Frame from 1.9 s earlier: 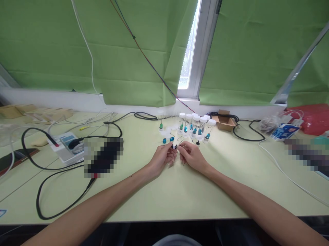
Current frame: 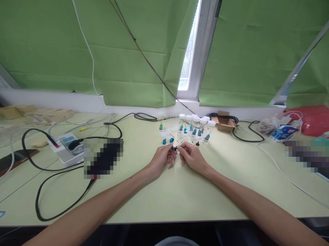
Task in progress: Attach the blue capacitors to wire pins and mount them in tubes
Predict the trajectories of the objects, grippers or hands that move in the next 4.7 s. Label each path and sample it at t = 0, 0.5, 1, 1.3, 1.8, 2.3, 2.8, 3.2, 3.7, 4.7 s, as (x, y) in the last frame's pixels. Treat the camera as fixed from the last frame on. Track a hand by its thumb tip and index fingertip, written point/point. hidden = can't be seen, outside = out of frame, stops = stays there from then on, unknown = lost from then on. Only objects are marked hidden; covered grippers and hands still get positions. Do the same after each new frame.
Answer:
right hand: (179, 147)/(181, 153) (178, 149)/(178, 147) (179, 146)/(182, 157) (180, 147)/(179, 150) (180, 146)/(181, 155) (178, 148)/(178, 149) (180, 146)/(182, 157) (178, 149)/(178, 147) (180, 146)/(183, 156) (177, 149)/(179, 151)

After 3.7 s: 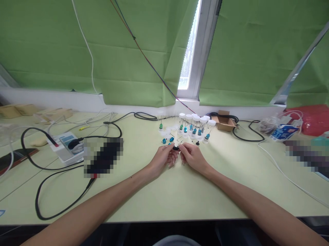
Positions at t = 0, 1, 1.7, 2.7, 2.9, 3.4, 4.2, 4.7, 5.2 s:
right hand: (180, 145)/(182, 156) (177, 148)/(178, 150) (178, 148)/(179, 148) (177, 149)/(178, 148) (178, 147)/(180, 153) (178, 147)/(178, 150) (179, 145)/(181, 155) (178, 147)/(180, 155) (178, 147)/(179, 151)

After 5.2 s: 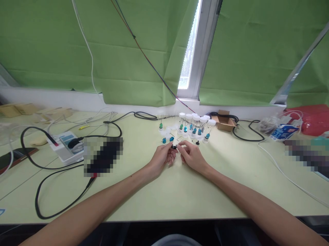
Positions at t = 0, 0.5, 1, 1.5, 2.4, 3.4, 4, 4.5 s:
right hand: (178, 146)/(179, 151) (178, 147)/(182, 156) (178, 149)/(177, 148) (179, 146)/(182, 157) (179, 146)/(182, 156) (179, 146)/(180, 153) (179, 146)/(183, 157) (178, 149)/(178, 151)

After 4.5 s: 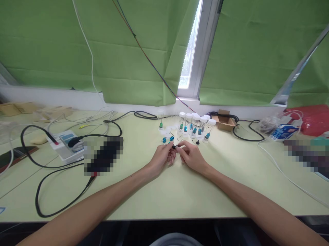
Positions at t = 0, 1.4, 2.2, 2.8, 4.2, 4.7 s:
left hand: (174, 142)/(176, 154) (174, 141)/(175, 154) (175, 141)/(175, 154) (176, 143)/(175, 156) (175, 148)/(167, 154) (177, 153)/(172, 157)
right hand: (178, 148)/(178, 150) (177, 148)/(178, 148) (178, 147)/(178, 151) (177, 149)/(179, 151) (183, 143)/(182, 145) (183, 143)/(180, 139)

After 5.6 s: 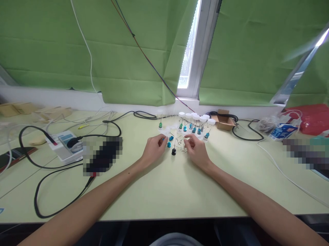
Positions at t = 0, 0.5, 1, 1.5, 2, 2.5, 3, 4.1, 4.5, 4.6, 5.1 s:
black capacitor with wire pin: (174, 152) (174, 152) (174, 152) (174, 152) (174, 152) (174, 151) (175, 152) (175, 150) (176, 149) (177, 149) (181, 150)
left hand: (167, 138)/(168, 144) (167, 142)/(170, 140) (169, 147)/(174, 142) (168, 148)/(173, 145) (171, 144)/(172, 148) (177, 151)/(174, 151) (177, 148)/(176, 148) (176, 153)/(178, 150) (178, 151)/(179, 150) (178, 151)/(179, 151) (178, 148)/(180, 143)
right hand: (186, 140)/(184, 139) (185, 147)/(182, 145) (185, 148)/(182, 146) (186, 145)/(183, 145) (187, 143)/(183, 144) (190, 137)/(187, 139) (183, 140)/(181, 134) (190, 140)/(186, 142) (183, 141)/(181, 140) (183, 142)/(181, 141) (185, 140)/(183, 143)

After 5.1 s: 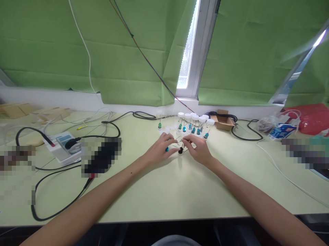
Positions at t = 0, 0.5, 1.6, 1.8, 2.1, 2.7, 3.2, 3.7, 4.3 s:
black capacitor with wire pin: (180, 150) (179, 155) (177, 157) (176, 157) (176, 158) (174, 159) (173, 158) (175, 157) (181, 144)
left hand: (178, 149)/(179, 144) (167, 119)/(168, 115) (175, 106)/(177, 108) (175, 115)/(176, 117) (170, 138)/(172, 131) (171, 145)/(169, 131) (172, 147)/(171, 138) (173, 147)/(172, 139) (173, 149)/(173, 143)
right hand: (184, 141)/(183, 144) (181, 140)/(181, 145) (178, 144)/(175, 149) (177, 146)/(175, 150) (178, 147)/(177, 152) (179, 145)/(176, 154) (180, 146)/(178, 152) (179, 147)/(179, 152) (194, 131)/(193, 139)

